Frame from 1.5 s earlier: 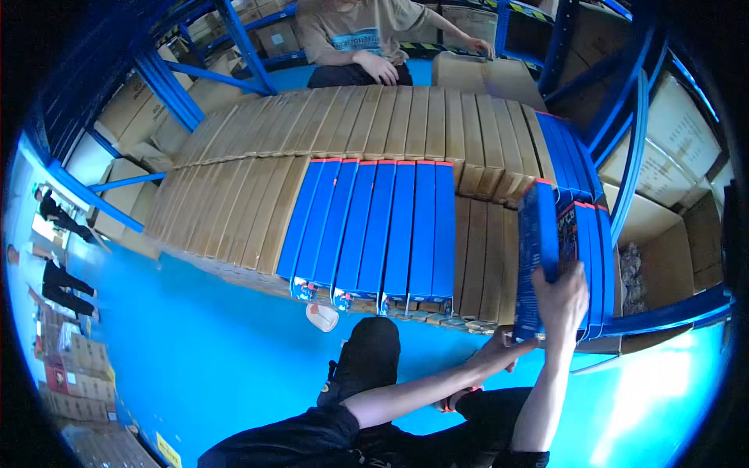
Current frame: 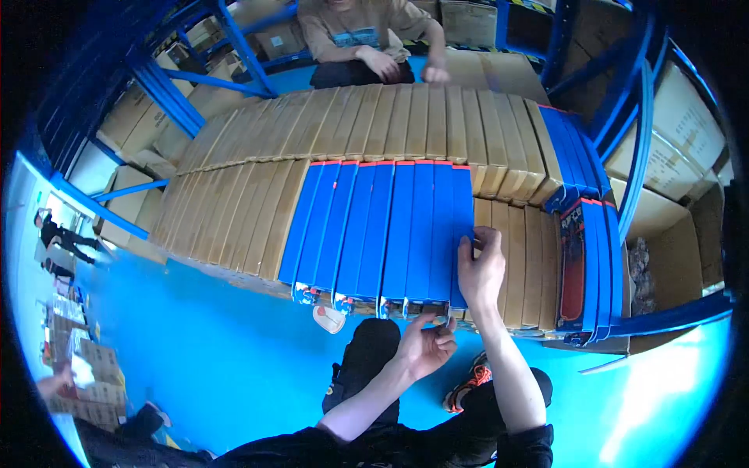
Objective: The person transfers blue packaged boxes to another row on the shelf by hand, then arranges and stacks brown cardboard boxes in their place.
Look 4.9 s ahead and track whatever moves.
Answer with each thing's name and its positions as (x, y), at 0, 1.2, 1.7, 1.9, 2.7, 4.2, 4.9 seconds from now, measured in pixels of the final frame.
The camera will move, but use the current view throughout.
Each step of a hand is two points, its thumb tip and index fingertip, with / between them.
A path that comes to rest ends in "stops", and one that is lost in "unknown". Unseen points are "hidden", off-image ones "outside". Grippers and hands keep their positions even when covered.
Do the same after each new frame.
blue packaged box: (585, 267) (589, 258) (542, 250) (503, 241) (482, 235) (486, 241) (486, 241)
blue packaged box: (604, 267) (604, 267) (604, 267) (604, 267) (604, 267) (593, 242) (528, 241)
left hand: (434, 314)/(449, 319) (559, 328)/(564, 342) (521, 340)/(526, 346) (496, 337)/(502, 339) (476, 329)/(484, 329) (535, 333)/(546, 329) (494, 344)/(500, 339)
right hand: (466, 239)/(479, 230) (582, 277)/(600, 280) (543, 267)/(564, 267) (505, 261)/(527, 259) (487, 241)/(501, 243) (582, 271)/(599, 278) (521, 273)/(553, 271)

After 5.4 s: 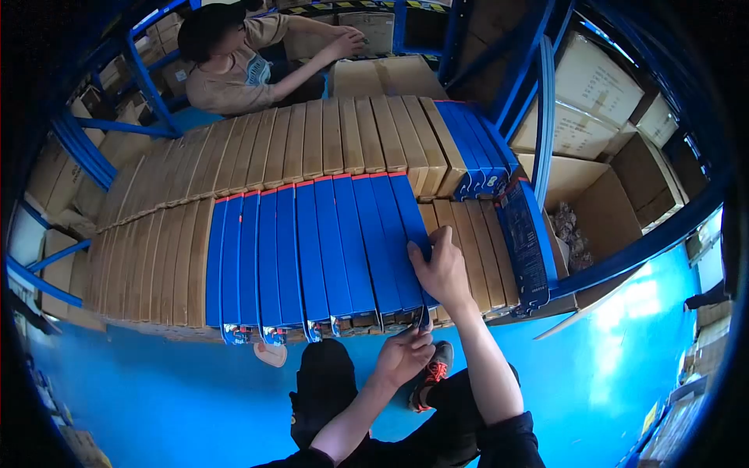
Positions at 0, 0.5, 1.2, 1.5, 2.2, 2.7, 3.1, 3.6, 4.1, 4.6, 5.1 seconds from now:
blue packaged box: (527, 240) (527, 240) (526, 245) (523, 241) (478, 242) (436, 234) (438, 236) (432, 232) stops
left hand: (415, 329)/(422, 320) (425, 348)/(440, 332) (516, 313)/(526, 321) (517, 309)/(527, 316) (463, 330)/(476, 337) (437, 325)/(447, 328) (435, 331)/(448, 328) (446, 352)/(461, 350) (452, 356)/(460, 355) (488, 332)/(486, 304) (456, 293)/(443, 253)
right hand: (412, 246)/(433, 240) (414, 240)/(431, 239) (542, 237)/(557, 233) (534, 241)/(546, 241) (485, 247)/(505, 252) (440, 239)/(454, 241) (439, 240)/(455, 238) (519, 240)/(524, 242) (514, 252)/(521, 248) (490, 252)/(498, 251) (444, 218)/(439, 218)

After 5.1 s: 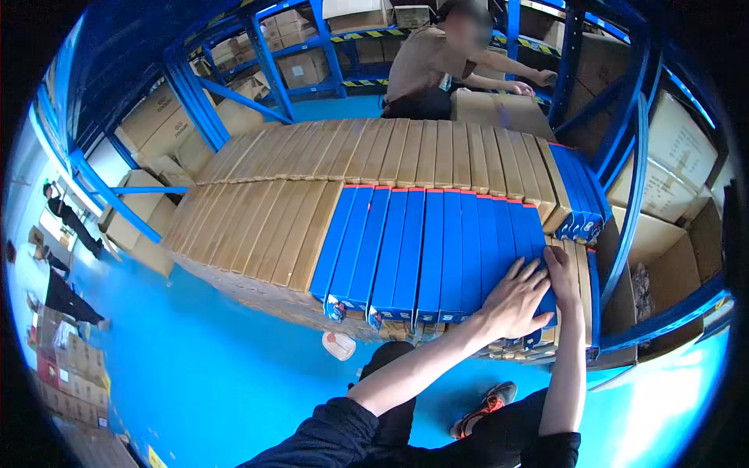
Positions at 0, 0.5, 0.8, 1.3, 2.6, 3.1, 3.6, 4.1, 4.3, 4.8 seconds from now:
left hand: (549, 313)/(545, 276) (452, 241)/(503, 236) (429, 256)/(472, 246) (480, 245)/(488, 235) (497, 275)/(520, 263) (529, 280)/(560, 285) (510, 315)/(526, 326) (598, 369)/(596, 378) (601, 385)/(593, 388) (533, 281)/(530, 282)
right hand: (548, 247)/(543, 248) (575, 239)/(561, 238) (528, 270)/(524, 252) (503, 317)/(482, 275) (518, 272)/(522, 252) (499, 352)/(502, 307) (639, 315)/(646, 292) (637, 326)/(637, 319) (640, 329)/(641, 319) (628, 324)/(643, 306)

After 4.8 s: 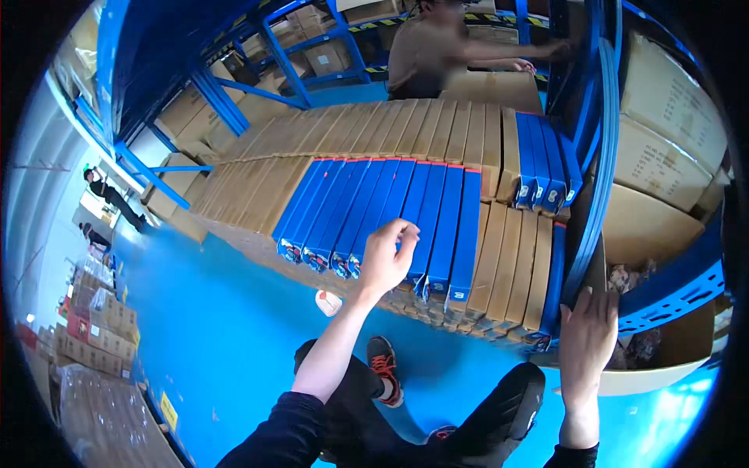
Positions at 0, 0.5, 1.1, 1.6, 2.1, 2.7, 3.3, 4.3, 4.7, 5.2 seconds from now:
blue packaged box: (447, 227) (447, 227) (447, 227) (447, 227) (447, 227) (447, 227) (447, 227) (465, 246) (513, 262) (551, 267)
blue packaged box: (467, 232) (467, 232) (467, 232) (475, 234) (556, 268) (571, 265) stops
left hand: (415, 230)/(418, 232) (421, 224)/(422, 217) (454, 242)/(456, 220) (481, 258)/(479, 235) (534, 301)/(542, 274) (543, 308)/(556, 286) (530, 287)/(541, 272) (465, 223)/(456, 207) (510, 240)/(503, 233) (537, 281)/(538, 261)
right hand: (569, 309)/(594, 290) (562, 305)/(590, 285) (441, 314)/(490, 268) (450, 316)/(489, 280) (526, 331)/(557, 321) (536, 340)/(565, 331) (529, 340)/(545, 337) (453, 316)/(461, 324) (491, 343)/(496, 347) (532, 333)/(534, 338)

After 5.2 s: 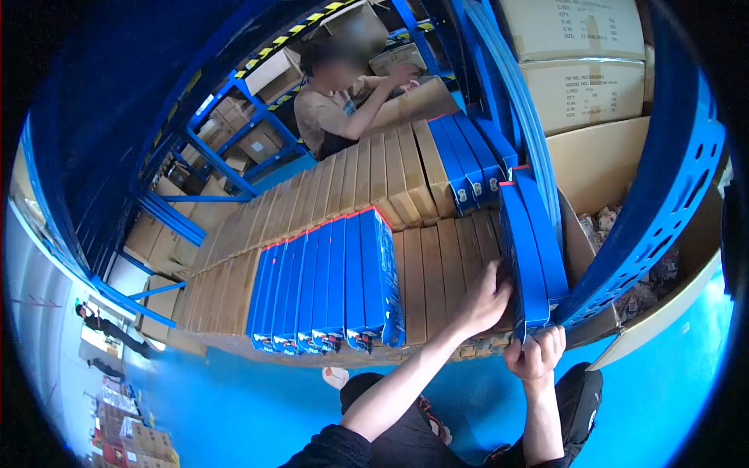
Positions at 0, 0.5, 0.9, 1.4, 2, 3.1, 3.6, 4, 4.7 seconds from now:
left hand: (506, 280)/(500, 259) (509, 276)/(506, 261) (505, 280)/(496, 263) (508, 277)/(504, 266) (519, 280)/(517, 266) (531, 297)/(510, 265) (525, 305)/(510, 272) (531, 308)/(515, 286) (371, 257)/(373, 248)
right hand: (522, 336)/(526, 341) (522, 329)/(528, 335) (526, 331)/(531, 336) (528, 323)/(530, 328) (536, 319)/(539, 324) (545, 314)/(552, 317) (546, 323)/(554, 320) (548, 323)/(552, 317) (402, 365)/(420, 357)

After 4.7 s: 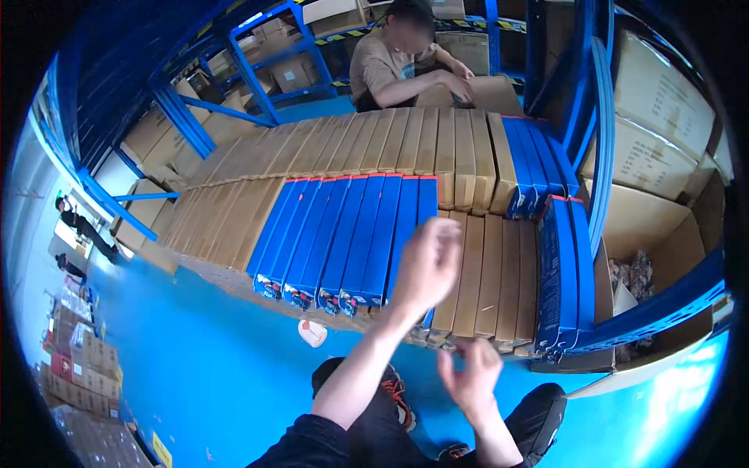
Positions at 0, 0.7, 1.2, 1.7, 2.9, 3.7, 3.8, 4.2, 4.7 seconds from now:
blue packaged box: (405, 234) (405, 234) (405, 234) (405, 234) (405, 234) (412, 244) (418, 246) (497, 254) (526, 274)
blue packaged box: (426, 228) (450, 261) (524, 273) (543, 278) (544, 269) stops
left hand: (454, 234)/(454, 225) (448, 246)/(439, 228) (516, 287)/(513, 273) (533, 292)/(530, 283) (487, 261)/(486, 258) (386, 234)/(397, 233) (397, 240)/(405, 236) (492, 288)/(483, 264) (516, 314)/(511, 288)
right hand: (439, 352)/(460, 348) (459, 345)/(467, 346) (519, 361)/(524, 365) (535, 361)/(540, 366) (486, 372)/(496, 375) (393, 326)/(403, 325) (405, 332)/(413, 332) (473, 351)/(479, 350) (489, 360)/(499, 360)

